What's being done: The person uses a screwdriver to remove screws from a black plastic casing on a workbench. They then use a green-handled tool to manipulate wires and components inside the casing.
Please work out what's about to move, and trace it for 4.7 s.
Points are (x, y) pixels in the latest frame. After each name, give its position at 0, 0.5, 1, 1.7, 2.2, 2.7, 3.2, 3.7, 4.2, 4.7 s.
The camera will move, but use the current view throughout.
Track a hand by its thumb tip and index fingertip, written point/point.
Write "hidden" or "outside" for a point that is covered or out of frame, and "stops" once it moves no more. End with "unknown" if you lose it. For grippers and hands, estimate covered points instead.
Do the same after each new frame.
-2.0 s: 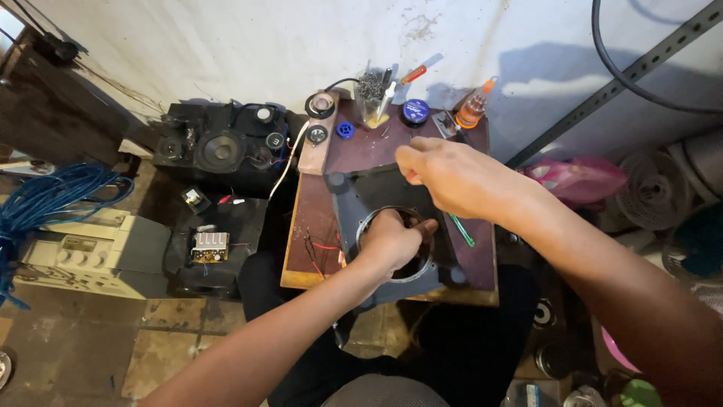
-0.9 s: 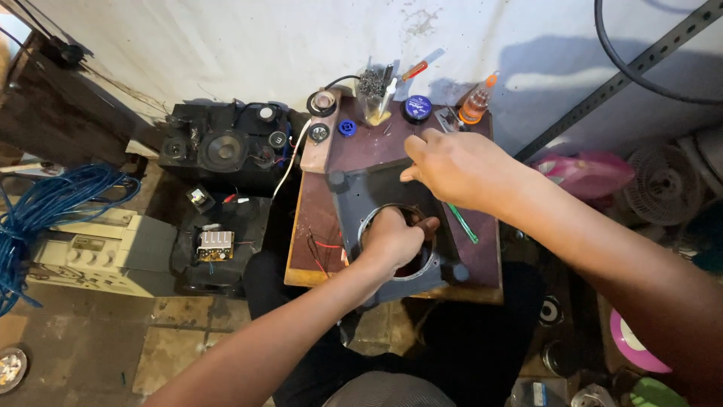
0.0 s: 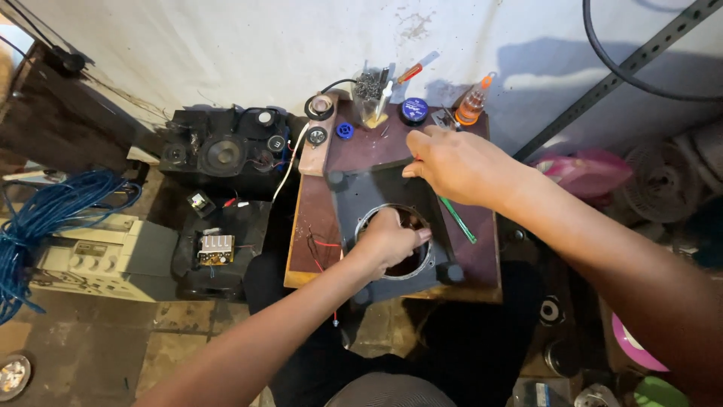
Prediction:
left hand: (431, 231)/(414, 239) (432, 230)/(416, 224) (416, 229)/(404, 221) (427, 225)/(411, 227) (426, 225)/(414, 230) (426, 225)/(419, 224) (424, 220)/(414, 221) (418, 215)/(403, 207) (421, 219)/(404, 218) (417, 221)/(410, 227)
right hand: (411, 173)/(422, 159) (411, 172)/(420, 162) (409, 173)/(421, 167) (406, 186)/(405, 170) (404, 178)/(409, 162) (403, 172)/(409, 158) (405, 168)/(412, 156) (408, 170)/(412, 158) (405, 172)/(410, 159) (402, 180)/(412, 166)

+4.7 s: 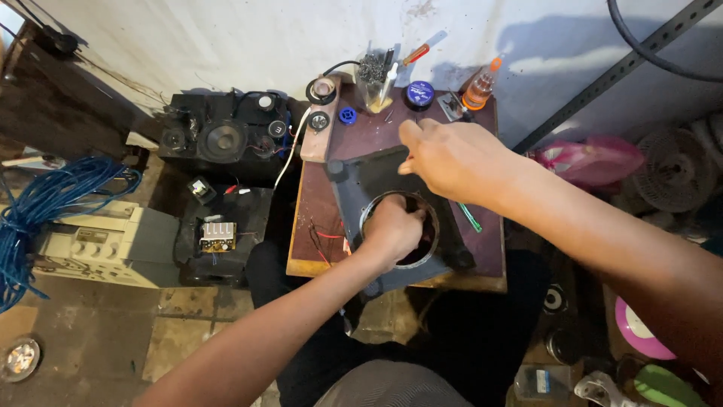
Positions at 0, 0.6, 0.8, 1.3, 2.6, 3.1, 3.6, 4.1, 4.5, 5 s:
right hand: (407, 167)/(419, 152) (412, 166)/(425, 160) (414, 167)/(422, 154) (412, 159)/(427, 142) (407, 170)/(415, 153) (409, 158)/(433, 140) (399, 167)/(425, 142) (413, 163)/(433, 145) (410, 159)/(436, 139) (413, 161)/(430, 139)

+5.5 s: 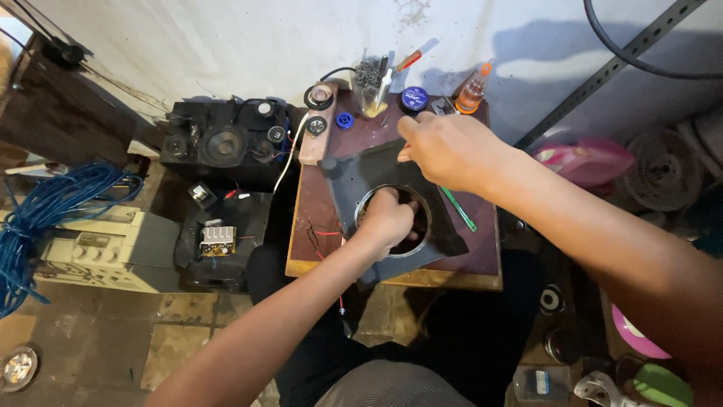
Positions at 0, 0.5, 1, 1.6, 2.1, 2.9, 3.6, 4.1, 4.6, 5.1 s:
red-handled screwdriver: (408, 146) hidden hidden hidden hidden (399, 151) (436, 131) (439, 167) (449, 167) (450, 167)
left hand: (418, 202)/(408, 203) (420, 201)/(405, 203) (418, 202)/(409, 204) (416, 195)/(409, 199) (423, 194)/(413, 196) (421, 195)/(409, 196) (401, 224)/(399, 225) (388, 226)/(384, 232) (379, 231)/(370, 232) (386, 209)/(377, 215)
right hand: (408, 157)/(416, 139) (399, 163)/(394, 151) (401, 161)/(404, 146) (398, 155)/(402, 141) (399, 154)/(409, 140) (402, 152)/(400, 146) (422, 144)/(424, 133) (449, 173)/(462, 164) (445, 169)/(449, 159) (432, 191)/(428, 183)

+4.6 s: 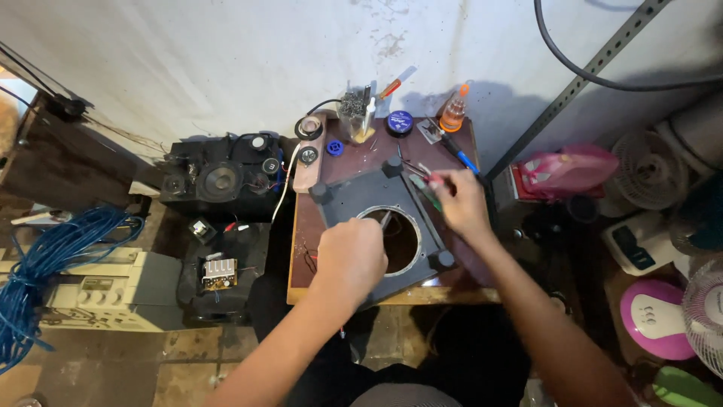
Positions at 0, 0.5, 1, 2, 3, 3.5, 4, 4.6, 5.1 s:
black plastic speaker casing: (382, 230) (385, 231) (383, 229) (371, 227) (363, 226) stops
red-handled screwdriver: (436, 184) (437, 184) (437, 184) (437, 184) (437, 184) (437, 184) (437, 184) (467, 169) (416, 186)
left hand: (371, 252)/(362, 255) (375, 231)/(368, 237) (388, 243)/(385, 248) (349, 217)/(361, 153) (405, 206)/(398, 210) (405, 214)/(375, 207) (405, 213)/(374, 205) (402, 217)/(367, 209) (401, 220)/(373, 205)
right hand: (431, 186)/(434, 176) (423, 208)/(418, 200) (425, 212)/(413, 201) (414, 229)/(420, 205) (420, 241)/(417, 195) (417, 243)/(416, 208) (413, 247)/(422, 237) (477, 154)/(473, 144) (414, 181)/(409, 175)

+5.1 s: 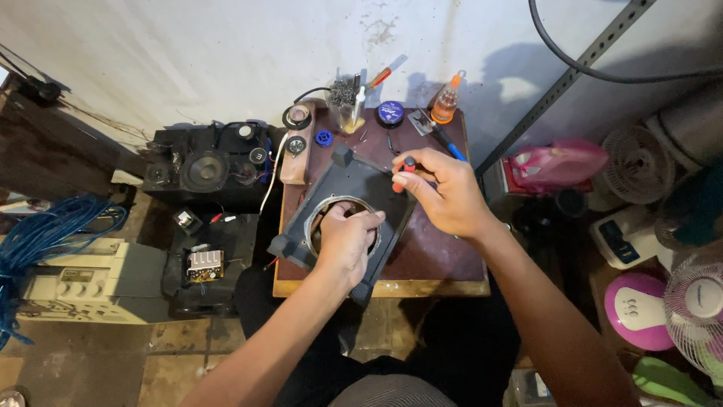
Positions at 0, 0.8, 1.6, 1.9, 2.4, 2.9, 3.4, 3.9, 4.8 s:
red-handled screwdriver: (402, 179) (396, 176) (395, 177) (395, 179) (395, 186) (402, 184) (402, 194) (404, 191) (406, 186)
left hand: (386, 213)/(359, 198) (386, 214)/(358, 200) (380, 213)/(354, 202) (377, 207)/(358, 196) (372, 212)/(360, 198) (384, 203)/(360, 198) (377, 221)/(367, 205) (372, 211)/(356, 216) (369, 206)/(361, 201)
right hand: (399, 173)/(394, 167) (396, 185)/(384, 172) (393, 182)/(401, 179) (395, 184)/(402, 181) (393, 193)/(397, 192) (400, 193)/(402, 189) (401, 206)/(401, 197) (402, 206)/(405, 196) (396, 200)/(391, 184)

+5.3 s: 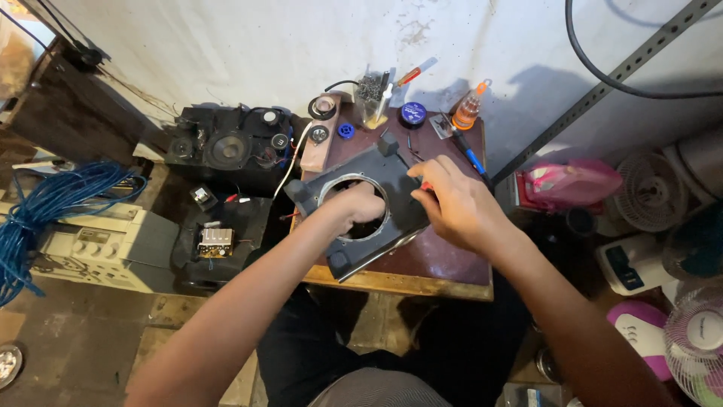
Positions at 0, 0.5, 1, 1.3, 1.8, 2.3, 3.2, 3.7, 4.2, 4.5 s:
left hand: (386, 217)/(377, 201) (384, 217)/(379, 206) (379, 221)/(372, 202) (383, 220)/(377, 201) (390, 233)/(370, 210) (393, 202)/(390, 201) (396, 198)/(361, 201) (387, 192)/(368, 208) (399, 195)/(363, 212) (398, 196)/(364, 213)
right hand: (413, 193)/(413, 180) (413, 194)/(411, 174) (411, 195)/(411, 178) (414, 196)/(417, 181) (414, 197)/(418, 183) (418, 191)/(429, 165) (414, 189)/(424, 168) (414, 192)/(423, 170) (409, 194)/(414, 172) (408, 193)/(411, 173)

